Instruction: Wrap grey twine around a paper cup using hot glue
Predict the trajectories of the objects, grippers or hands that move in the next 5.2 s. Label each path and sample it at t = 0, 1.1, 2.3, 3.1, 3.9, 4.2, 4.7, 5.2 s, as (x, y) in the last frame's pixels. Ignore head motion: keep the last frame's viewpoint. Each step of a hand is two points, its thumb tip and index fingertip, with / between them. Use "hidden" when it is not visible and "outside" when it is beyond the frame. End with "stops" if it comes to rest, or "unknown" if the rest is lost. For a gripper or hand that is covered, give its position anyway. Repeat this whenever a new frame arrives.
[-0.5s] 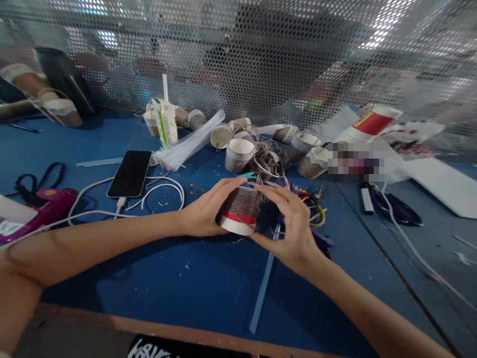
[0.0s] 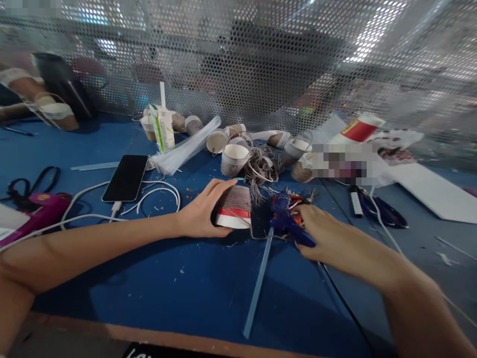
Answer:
twine-wrapped paper cup: (235, 207) (226, 191) (224, 193) (228, 190) (227, 186) (227, 186) (225, 189) (224, 189)
blue hot glue gun: (287, 221) (290, 221) (264, 248) (269, 247) (278, 238) (276, 220) (279, 212) (279, 212)
left hand: (229, 227)/(239, 182) (221, 208)/(225, 171) (220, 207)/(231, 175) (227, 207)/(223, 172) (231, 210)/(217, 167) (229, 212)/(215, 167) (225, 208)/(223, 170) (228, 211)/(217, 168)
right hand: (298, 235)/(295, 222) (271, 227)/(271, 222) (260, 245)/(259, 250) (267, 245)/(265, 250) (266, 242)/(266, 244) (269, 225)/(271, 228) (283, 212)/(292, 192) (230, 247)/(251, 234)

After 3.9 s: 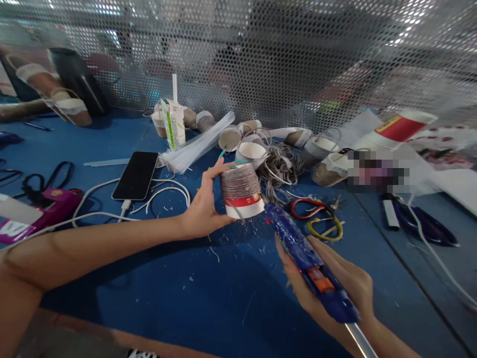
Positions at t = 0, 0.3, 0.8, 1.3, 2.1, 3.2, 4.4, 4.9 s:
twine-wrapped paper cup: (242, 191) (242, 190) (240, 193) (239, 193) (239, 200) (242, 207) (252, 207) (256, 209)
blue hot glue gun: (307, 259) (305, 237) (309, 227) stops
left hand: (245, 217)/(232, 169) (243, 218)/(230, 169) (238, 214)/(238, 172) (242, 218)/(233, 170) (241, 221)/(238, 177) (244, 225)/(249, 184) (246, 241)/(246, 177) (245, 248)/(249, 179)
right hand: (286, 256)/(287, 259) (290, 237)/(293, 241) (308, 224)/(318, 200) (247, 262)/(270, 247) (325, 218)/(343, 215) (284, 263)/(272, 262) (338, 213)/(334, 240) (340, 223)/(325, 249)

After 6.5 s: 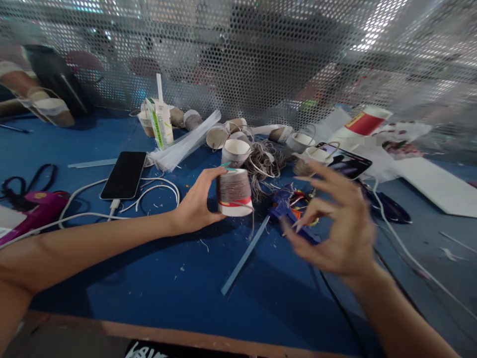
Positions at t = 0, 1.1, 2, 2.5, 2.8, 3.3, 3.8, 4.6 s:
twine-wrapped paper cup: (235, 192) (232, 188) stops
blue hot glue gun: (285, 214) (314, 215) (277, 238) (284, 236) (291, 234) (296, 228) (286, 208) (278, 204)
left hand: (230, 211)/(229, 172) (218, 204)/(223, 167) (217, 204)/(224, 168) (217, 203)/(222, 166) (218, 202)/(220, 164) (220, 202)/(217, 164) (226, 207)/(219, 165) (225, 210)/(221, 168)
right hand: (275, 220)/(296, 179) (285, 211)/(289, 212) (257, 234)/(276, 244) (264, 231)/(281, 241) (269, 231)/(280, 236) (276, 226)/(280, 227) (275, 210)/(293, 216) (254, 230)/(271, 224)

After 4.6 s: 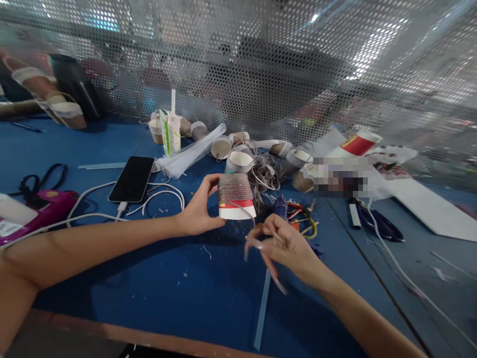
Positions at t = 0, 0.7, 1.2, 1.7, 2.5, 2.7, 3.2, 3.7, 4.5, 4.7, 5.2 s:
twine-wrapped paper cup: (236, 196) (237, 203) (238, 204) (238, 206) (238, 208) (239, 208) (243, 211) (243, 217) (240, 209) (240, 209) (243, 206)
left hand: (229, 219)/(227, 178) (229, 223)/(232, 187) (229, 225)/(232, 185) (228, 224)/(235, 186) (231, 226)/(237, 189) (232, 226)/(237, 186) (236, 239)/(240, 190) (237, 244)/(246, 190) (236, 233)/(242, 185) (235, 233)/(240, 185) (237, 235)/(236, 182)
right hand: (258, 239)/(273, 234) (301, 217)/(300, 224) (300, 211)/(297, 231) (278, 243)/(274, 252) (267, 259)/(263, 263) (286, 239)/(277, 252) (260, 232)/(267, 239) (262, 233)/(260, 243) (287, 237)/(283, 248) (307, 216)/(299, 232) (256, 239)/(265, 247)

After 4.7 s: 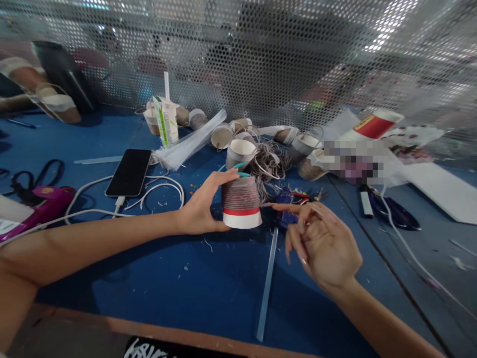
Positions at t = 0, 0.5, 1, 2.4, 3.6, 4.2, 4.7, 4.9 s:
twine-wrapped paper cup: (241, 201) (244, 197) (243, 206) (234, 190) (233, 188) (231, 184) (235, 188) (236, 191)
blue hot glue gun: (285, 209) (285, 209) (285, 209) (291, 235) (296, 230) (295, 204) (278, 213) (278, 213)
left hand: (237, 226)/(241, 175) (238, 228)/(237, 172) (237, 232)/(245, 181) (231, 208)/(236, 168) (226, 204)/(232, 166) (227, 204)/(228, 160) (231, 210)/(233, 166) (235, 214)/(234, 169)
right hand: (315, 206)/(306, 224) (259, 232)/(269, 240) (258, 226)/(264, 231) (269, 234)/(277, 243) (277, 230)/(286, 243) (283, 211)/(299, 212) (296, 216)/(298, 200) (268, 254)/(258, 237)

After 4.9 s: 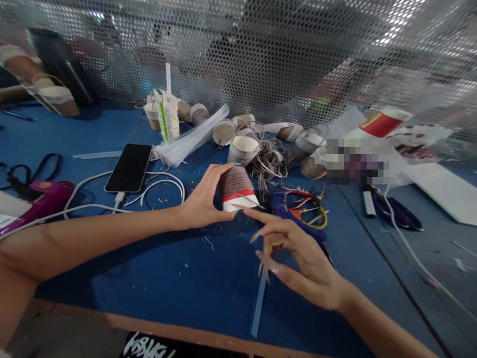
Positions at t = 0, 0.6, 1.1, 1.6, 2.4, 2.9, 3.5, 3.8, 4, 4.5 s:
twine-wrapped paper cup: (238, 189) (240, 191) (240, 196) (242, 197) (244, 200) (244, 201) (242, 203) (240, 201) (241, 200) (243, 196)
left hand: (238, 212)/(238, 166) (234, 210)/(243, 166) (234, 212)/(248, 174) (238, 214)/(248, 176) (239, 215)/(250, 176) (239, 215)/(250, 177) (240, 222)/(254, 182) (233, 216)/(252, 179) (236, 216)/(252, 179) (241, 219)/(245, 172)
right hand: (271, 254)/(261, 236) (312, 199)/(297, 211) (289, 230)/(274, 237) (319, 216)/(306, 232) (313, 197)/(302, 211) (315, 200)/(300, 218) (293, 237)/(271, 247) (305, 243)/(286, 260) (265, 257)/(258, 256) (297, 238)/(288, 244)

